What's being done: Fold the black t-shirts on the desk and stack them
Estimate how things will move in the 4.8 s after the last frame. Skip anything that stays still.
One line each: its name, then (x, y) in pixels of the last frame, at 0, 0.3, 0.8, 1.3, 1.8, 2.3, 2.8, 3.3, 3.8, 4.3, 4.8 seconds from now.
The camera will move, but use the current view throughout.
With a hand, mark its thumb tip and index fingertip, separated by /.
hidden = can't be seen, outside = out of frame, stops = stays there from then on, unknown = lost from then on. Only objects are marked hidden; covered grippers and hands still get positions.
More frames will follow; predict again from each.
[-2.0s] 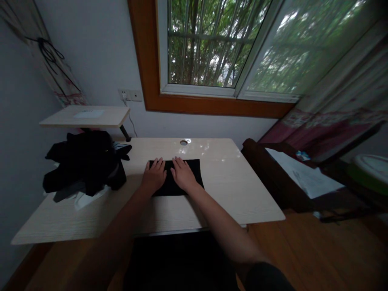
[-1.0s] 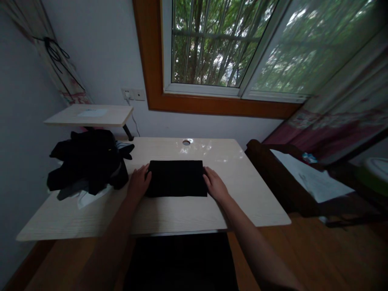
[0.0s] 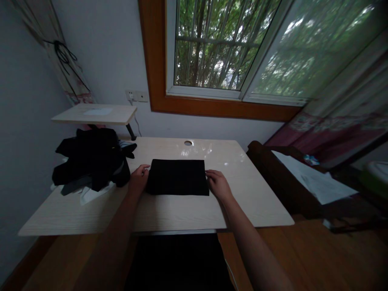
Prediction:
left hand: (146, 170)/(150, 166) (147, 170)/(150, 167) (146, 172)/(150, 169) (146, 171)/(149, 170) (146, 171)/(150, 170) (146, 172)/(150, 170) (147, 171)/(150, 170) (154, 172)/(151, 164) stops
right hand: (211, 179)/(204, 174) (210, 178)/(204, 175) (210, 179)/(204, 176) (210, 179)/(204, 176) (208, 178)/(204, 173) (209, 177)/(204, 172) (209, 177)/(204, 172) (196, 189)/(190, 183) (188, 192)/(185, 182) (189, 190)/(185, 181) (197, 181)/(194, 180)

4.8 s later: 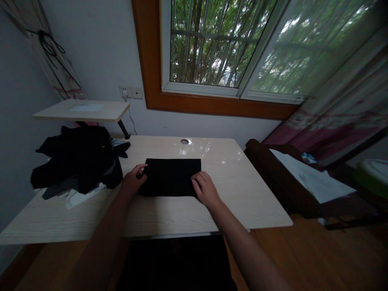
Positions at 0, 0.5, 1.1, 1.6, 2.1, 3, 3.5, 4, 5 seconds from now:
left hand: (145, 175)/(146, 166) (144, 176)/(145, 166) (150, 163)/(147, 157) (148, 163)/(144, 157) stops
right hand: (193, 181)/(190, 180) (201, 173)/(197, 167) (197, 163)/(199, 158) (199, 160)/(198, 161) stops

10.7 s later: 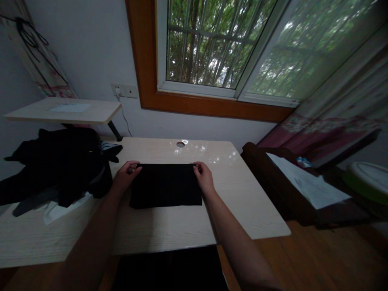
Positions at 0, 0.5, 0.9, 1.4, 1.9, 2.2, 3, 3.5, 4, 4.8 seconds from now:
folded black t-shirt: (166, 184) (166, 184) (166, 184) (166, 184) (166, 184) (166, 185) (169, 183) (204, 181) (206, 180) (216, 174)
right hand: (195, 167)/(194, 164) (195, 167)/(194, 164) (196, 166)/(195, 163) (197, 166)/(197, 162) (184, 179)/(177, 176) (189, 170)/(187, 162) (187, 172)/(189, 169) (225, 179)/(226, 180) (191, 195)/(187, 181) (179, 172)/(181, 162)

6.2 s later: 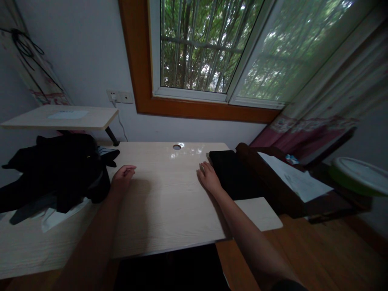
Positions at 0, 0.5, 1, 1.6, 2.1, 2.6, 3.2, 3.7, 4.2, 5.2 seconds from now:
right hand: (199, 170)/(200, 164) (203, 179)/(203, 169) (214, 167)/(215, 157) (212, 174)/(211, 166) (218, 172)/(212, 165) (220, 180)/(219, 169) (226, 191)/(233, 180) (230, 193)/(232, 191) (223, 191)/(223, 182) (219, 174)/(213, 165)

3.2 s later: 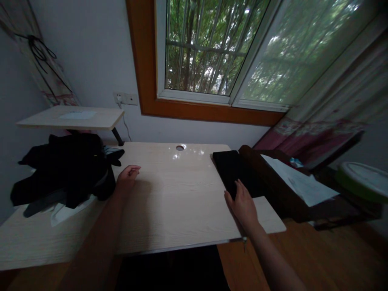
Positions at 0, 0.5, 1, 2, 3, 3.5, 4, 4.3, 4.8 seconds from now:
right hand: (228, 192)/(236, 182) (233, 194)/(234, 192) (226, 192)/(226, 183) (221, 175)/(216, 167) (214, 182)/(209, 175) stops

